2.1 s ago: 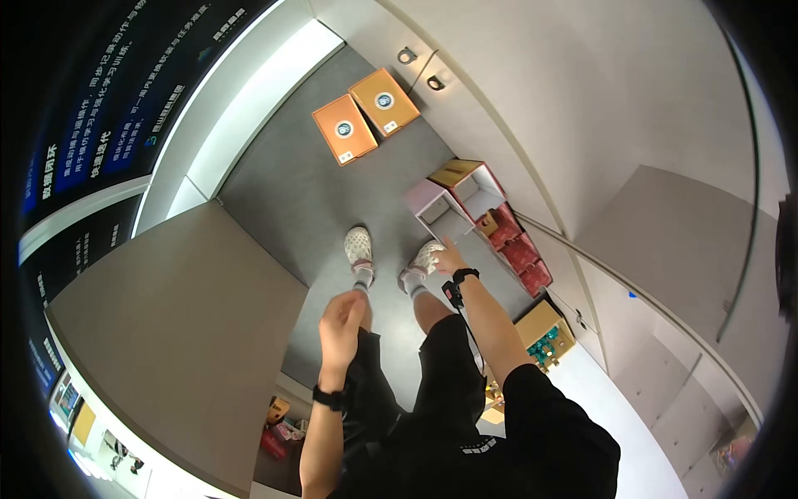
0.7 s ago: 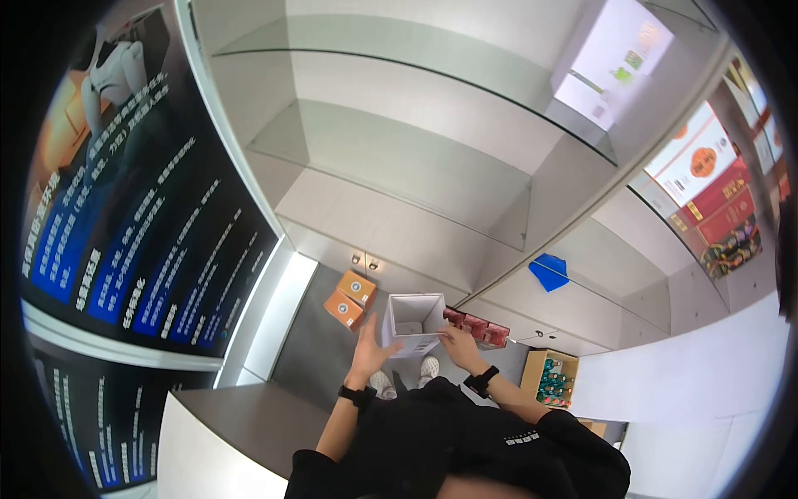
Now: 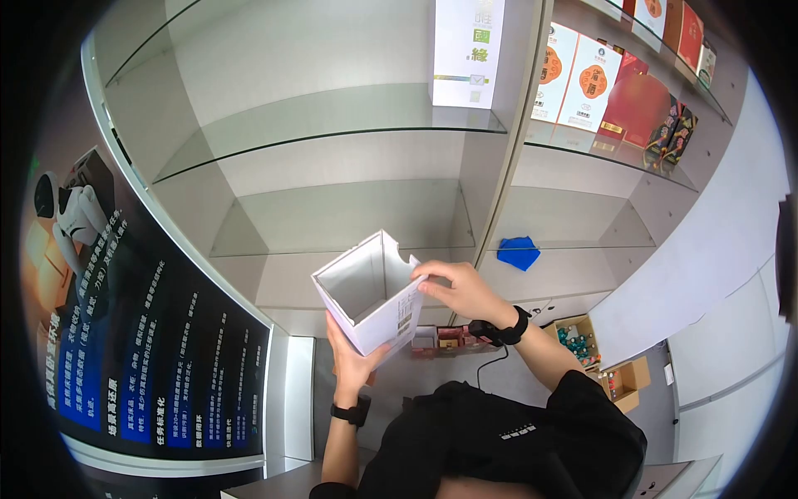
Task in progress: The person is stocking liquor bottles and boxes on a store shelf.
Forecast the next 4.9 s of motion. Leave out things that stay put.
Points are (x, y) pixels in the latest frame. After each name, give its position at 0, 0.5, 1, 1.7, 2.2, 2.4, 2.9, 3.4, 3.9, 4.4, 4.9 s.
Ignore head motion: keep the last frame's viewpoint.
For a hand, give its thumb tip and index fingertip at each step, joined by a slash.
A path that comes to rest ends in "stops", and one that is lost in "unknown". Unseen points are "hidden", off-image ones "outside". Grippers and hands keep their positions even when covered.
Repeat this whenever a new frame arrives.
white liquor box with gold lettering: (370, 297) (315, 202) (332, 71) (360, 51) (375, 46) (383, 45) (390, 44) (391, 43) (391, 42) (397, 84) (397, 84)
left hand: (387, 349)/(326, 311) (323, 248)/(306, 226) (338, 74)/(326, 76) (364, 52)/(342, 51) (374, 47)/(353, 51) (381, 46)/(361, 49) (387, 44)/(373, 46) (389, 43)/(371, 44) (387, 42)/(353, 39) (434, 231)/(434, 218) (412, 322)/(409, 322)
right hand: (422, 287)/(414, 275) (473, 264)/(463, 251) (522, 246)/(514, 257) (511, 249)/(506, 258) (501, 257)/(495, 263) (507, 262)/(500, 268) (512, 269)/(503, 274) (510, 264)/(504, 273) (521, 265)/(515, 272) (523, 268)/(518, 276) (497, 287)/(493, 294)

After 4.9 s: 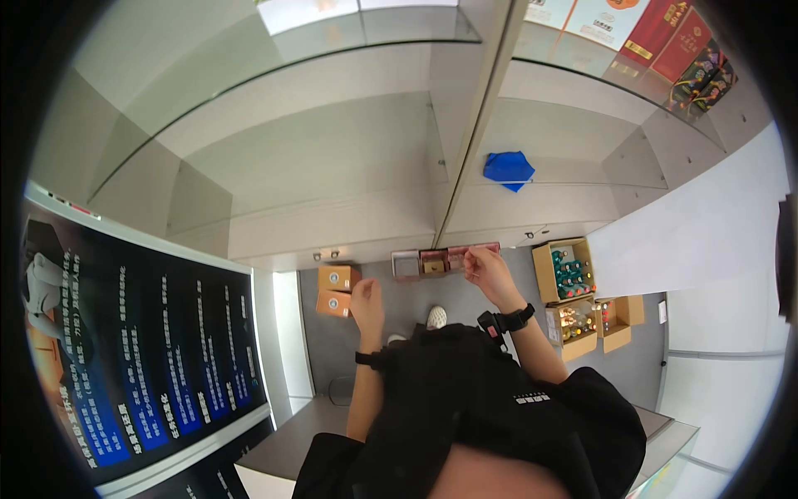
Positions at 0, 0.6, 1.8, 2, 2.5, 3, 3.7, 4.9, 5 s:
bright red and gold liquor box: (405, 264) (405, 264) (405, 264) (408, 265) (395, 284) (382, 297) (336, 278) (262, 233) (236, 236)
left hand: (375, 283)/(372, 281) (338, 313)/(340, 312) (389, 341)/(389, 341) (391, 343)/(390, 342) (370, 337)/(369, 336) (336, 343)/(335, 340) (346, 329)/(300, 299) (271, 304)/(250, 270) (255, 308)/(241, 283)
right hand: (474, 247)/(469, 255) (422, 281)/(419, 284) (409, 281)/(417, 271) (416, 281)/(421, 276) (399, 291)/(407, 289) (388, 303)/(396, 300) (356, 291)/(364, 286) (265, 241)/(259, 202) (265, 253)/(262, 225)

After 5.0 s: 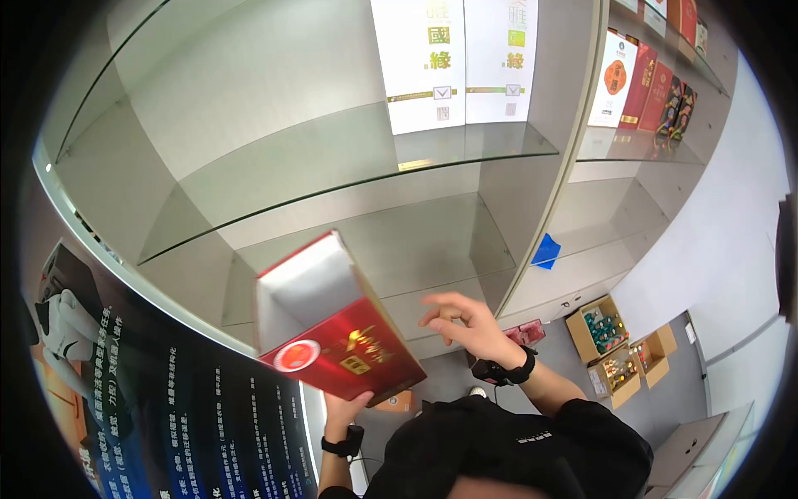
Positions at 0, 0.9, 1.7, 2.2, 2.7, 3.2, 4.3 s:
bright red and gold liquor box: (337, 327) (182, 151) (276, 92) (298, 81) (329, 64) (334, 61) (347, 115)
left hand: (373, 393)/(353, 371) (195, 262)/(195, 223) (273, 154)/(261, 131) (295, 130)/(283, 125) (325, 107)/(317, 104) (330, 101)/(322, 96) (370, 303)/(368, 263)
right hand: (434, 325)/(424, 302) (465, 344)/(454, 344) (474, 341)/(464, 342) (469, 331)/(460, 331) (482, 327)/(473, 328) (487, 332)/(478, 332) (476, 344)/(468, 344)

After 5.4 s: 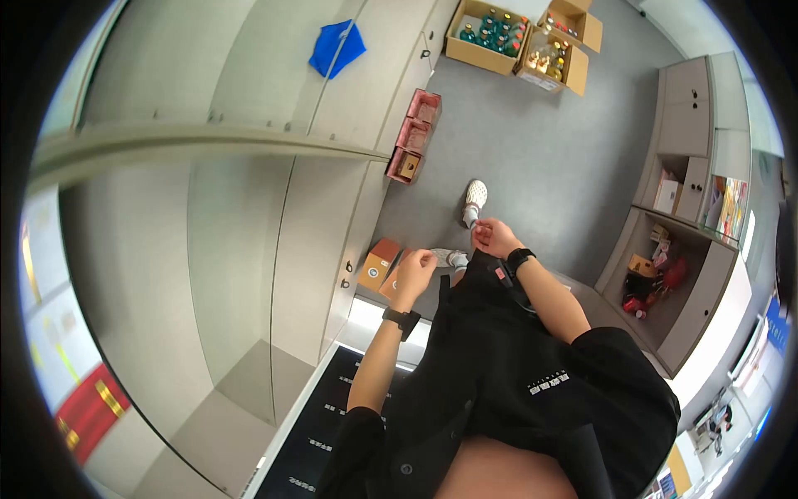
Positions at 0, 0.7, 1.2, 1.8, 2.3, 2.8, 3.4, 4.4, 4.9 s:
dark red Lang T8 liquor box: (404, 166) (404, 166) (403, 174) (429, 202) (404, 246) (346, 307) (292, 335) (191, 477) outside
left hand: (435, 259)/(431, 258) (423, 197)/(418, 197) (423, 184)/(412, 180) (420, 210)/(423, 208) (394, 285)/(399, 279) (340, 375)/(341, 370) (336, 402)/(276, 418) outside outside
right hand: (481, 220)/(477, 222) (505, 218)/(500, 218) (516, 220)/(508, 221) (507, 220)/(498, 220) (460, 242)/(452, 237) (360, 309)/(329, 276) (304, 373)/(258, 343) (302, 475)/(266, 471) (308, 443)/(292, 439)

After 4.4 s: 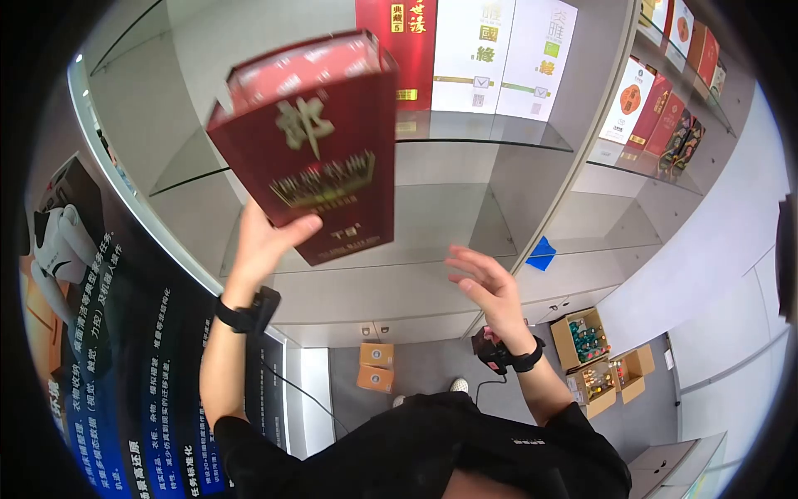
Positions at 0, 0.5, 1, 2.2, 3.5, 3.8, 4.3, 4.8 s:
dark red Lang T8 liquor box: (318, 150) (274, 66) (301, 64) (315, 54) (321, 48) (322, 56) stops
left hand: (315, 221)/(296, 179) (260, 93)/(249, 77) (291, 79)/(274, 67) (306, 67)/(286, 75) (308, 61)/(276, 47) (386, 166)/(377, 127) (401, 322)/(396, 313) (467, 348)/(463, 343)
right hand: (462, 285)/(459, 252) (475, 290)/(467, 278) (494, 298)/(487, 288) (482, 298)/(476, 291) (482, 298)/(476, 292) (474, 300)/(468, 293) (493, 333)/(486, 331) (545, 356)/(538, 356)

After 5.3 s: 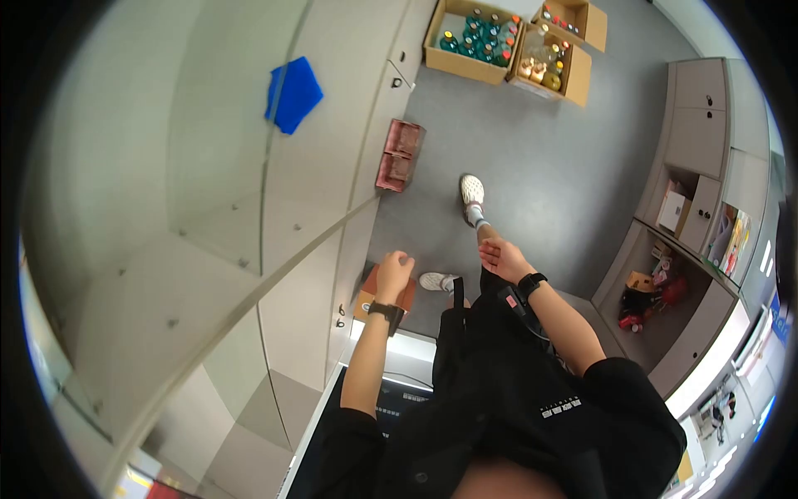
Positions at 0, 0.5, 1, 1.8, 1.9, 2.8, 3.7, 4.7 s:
dark red Lang T8 liquor box: (395, 172) (395, 172) (394, 174) (407, 222) (404, 237) (336, 395) (309, 466) outside
left hand: (412, 259)/(404, 255) (414, 207)/(404, 203) (418, 195)/(406, 190) (404, 241)/(406, 238) (403, 260)/(406, 257) (333, 415)/(333, 417) (336, 483)/(298, 489) outside
right hand: (490, 239)/(484, 243) (502, 227)/(496, 230) (508, 222)/(501, 226) (489, 239)/(480, 242) (481, 247)/(473, 250) (378, 399)/(368, 357) (333, 490)/(277, 462) outside

